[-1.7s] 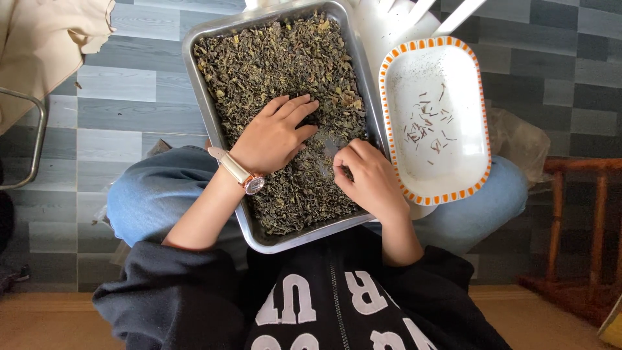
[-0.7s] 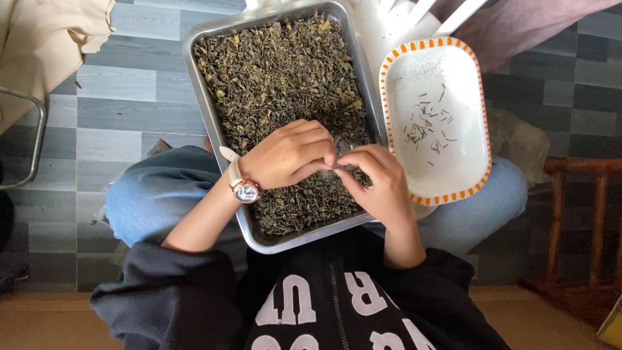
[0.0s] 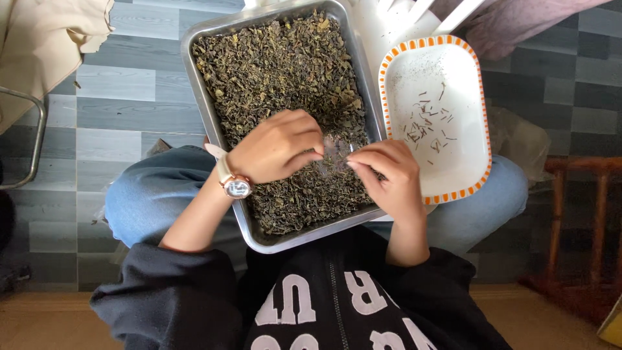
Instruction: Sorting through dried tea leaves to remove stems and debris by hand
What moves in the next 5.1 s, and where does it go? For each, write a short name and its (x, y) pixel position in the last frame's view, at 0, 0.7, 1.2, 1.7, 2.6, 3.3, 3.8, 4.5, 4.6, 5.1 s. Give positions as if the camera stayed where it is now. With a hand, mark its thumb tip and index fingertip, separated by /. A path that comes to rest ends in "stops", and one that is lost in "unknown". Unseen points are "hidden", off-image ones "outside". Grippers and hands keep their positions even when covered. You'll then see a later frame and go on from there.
left hand: (322, 155)/(320, 148) (287, 147)/(285, 136) (290, 143)/(286, 136) (309, 163)/(313, 161) (322, 170)/(321, 166) (317, 170)/(317, 173) stops
right hand: (356, 158)/(350, 160) (415, 133)/(429, 115) (392, 139)/(402, 120) (329, 175)/(329, 169) (334, 172)/(333, 173) (333, 176)/(335, 177) (333, 176)/(335, 180) (332, 182)/(334, 183) (332, 181)/(333, 182) (334, 177)/(335, 180)

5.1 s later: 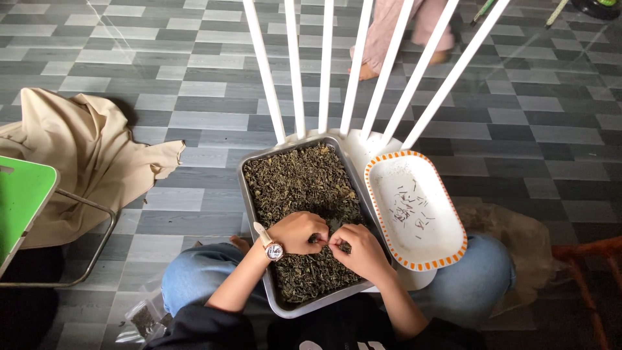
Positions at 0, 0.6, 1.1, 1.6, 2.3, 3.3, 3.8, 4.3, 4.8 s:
left hand: (318, 244)/(317, 245) (321, 245)/(317, 244) (317, 243)/(316, 241) (249, 166)/(236, 152) (237, 170)/(231, 149) (254, 172)/(232, 152) (308, 246)/(320, 219) (287, 186)/(299, 165) (290, 187)/(288, 189)
right hand: (333, 245)/(334, 247) (334, 246)/(336, 247) (333, 244)/(335, 245) (408, 216)/(406, 213) (435, 208)/(433, 203) (429, 204)/(438, 195) (328, 254)/(323, 216) (327, 192)/(325, 167) (320, 195)/(323, 193)

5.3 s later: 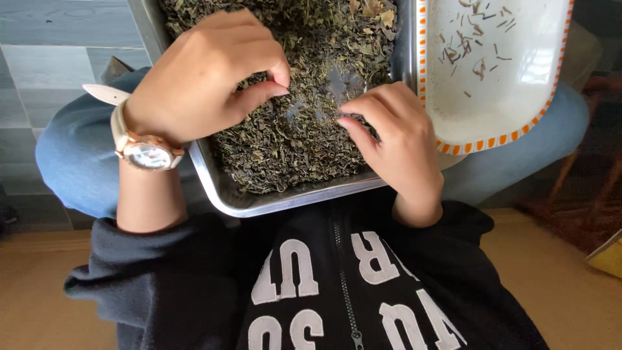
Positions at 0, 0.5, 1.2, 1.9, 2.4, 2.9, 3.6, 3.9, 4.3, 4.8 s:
thin tea stem: hidden (342, 109) (330, 134) (340, 124) (345, 137) hidden hidden hidden hidden hidden
left hand: (279, 83)/(271, 85) (279, 107)/(287, 109) (279, 118)/(286, 114) (277, 113)/(283, 113) (280, 113)/(282, 111) (270, 97)/(283, 78) (268, 115)/(286, 118) (296, 126)/(307, 102) (290, 125)/(292, 123) (281, 121)/(302, 131)
right hand: (341, 113)/(346, 113) (349, 114)/(344, 109) (330, 136)/(335, 135) (352, 131)/(345, 122) (348, 134)/(354, 135) (371, 122)/(380, 115) (410, 110)/(421, 89) (377, 119)/(382, 103) (339, 136)/(343, 119) (329, 147)/(328, 132)

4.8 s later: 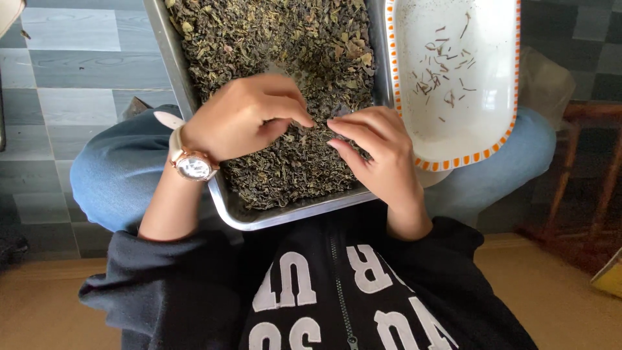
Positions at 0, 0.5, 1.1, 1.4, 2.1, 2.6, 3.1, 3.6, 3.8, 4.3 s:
dried tea leaf with stem: hidden hidden (319, 143) (238, 177) (160, 281) hidden hidden hidden hidden hidden
left hand: (282, 114)/(304, 123) (291, 118)/(301, 114) (314, 143)/(323, 129) (235, 188)/(237, 172) (162, 289)/(157, 284) (139, 269)/(143, 257) (250, 159)/(243, 139) (294, 178)/(312, 139) (293, 177)/(317, 142) (280, 110)/(292, 112)
right hand: (330, 140)/(329, 125) (327, 141)/(327, 125) (326, 144)/(323, 141) (242, 175)/(240, 180) (161, 272)/(169, 271) (227, 192)/(240, 193) (348, 137)/(361, 116) (326, 199)/(316, 146) (317, 184)/(313, 149) (336, 143)/(333, 132)

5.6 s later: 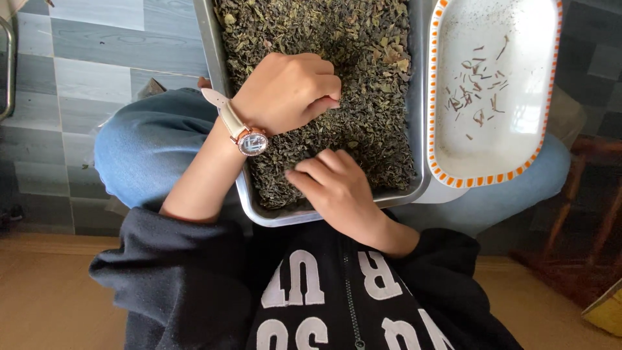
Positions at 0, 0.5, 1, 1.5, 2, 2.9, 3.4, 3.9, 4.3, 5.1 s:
small brown tea stem: hidden (345, 143) (346, 153) (346, 146) (483, 121) hidden hidden hidden hidden hidden
left hand: (329, 97)/(323, 98) (340, 111)/(330, 111) (338, 149)/(341, 151) (334, 142)/(337, 144) (302, 117)/(300, 95) (314, 96)/(318, 92) (317, 83)/(323, 87) (309, 80)/(321, 89) (315, 85)/(322, 88) (315, 76)/(314, 81)
right hand: (295, 177)/(288, 170) (347, 145)/(350, 144) (347, 149)/(349, 154) (356, 142)/(351, 145) (506, 110)/(507, 114) (455, 115)/(459, 106) (360, 141)/(363, 133) (328, 188)/(323, 162) (350, 144)/(340, 134) (339, 154)/(333, 152)

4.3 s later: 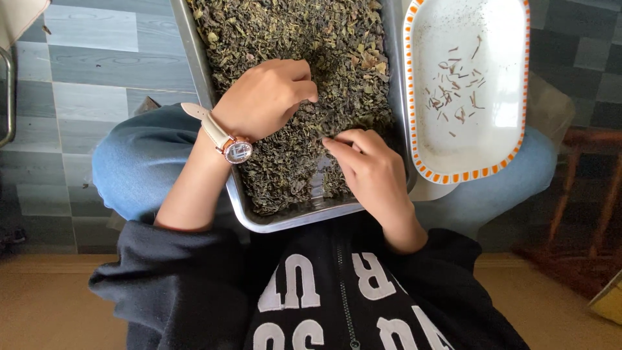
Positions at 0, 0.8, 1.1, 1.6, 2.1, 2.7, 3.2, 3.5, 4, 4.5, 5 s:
left hand: (299, 96)/(306, 99) (299, 88)/(298, 92) (299, 89)/(298, 92) (300, 91)/(305, 99) (301, 95)/(313, 101) (317, 144)/(322, 139) (306, 131)/(311, 130) (304, 130)/(309, 130) (303, 130)/(308, 130) (305, 130)/(311, 129) (333, 155)/(332, 154)
right hand: (336, 151)/(326, 141) (327, 161)/(321, 160) (309, 173)/(309, 173) (317, 164)/(319, 168) (336, 164)/(338, 164) (365, 142)/(357, 143) (360, 138)/(352, 136) (310, 169)/(308, 174) (307, 171)/(313, 173) (326, 166)/(324, 168) (345, 154)/(344, 155)

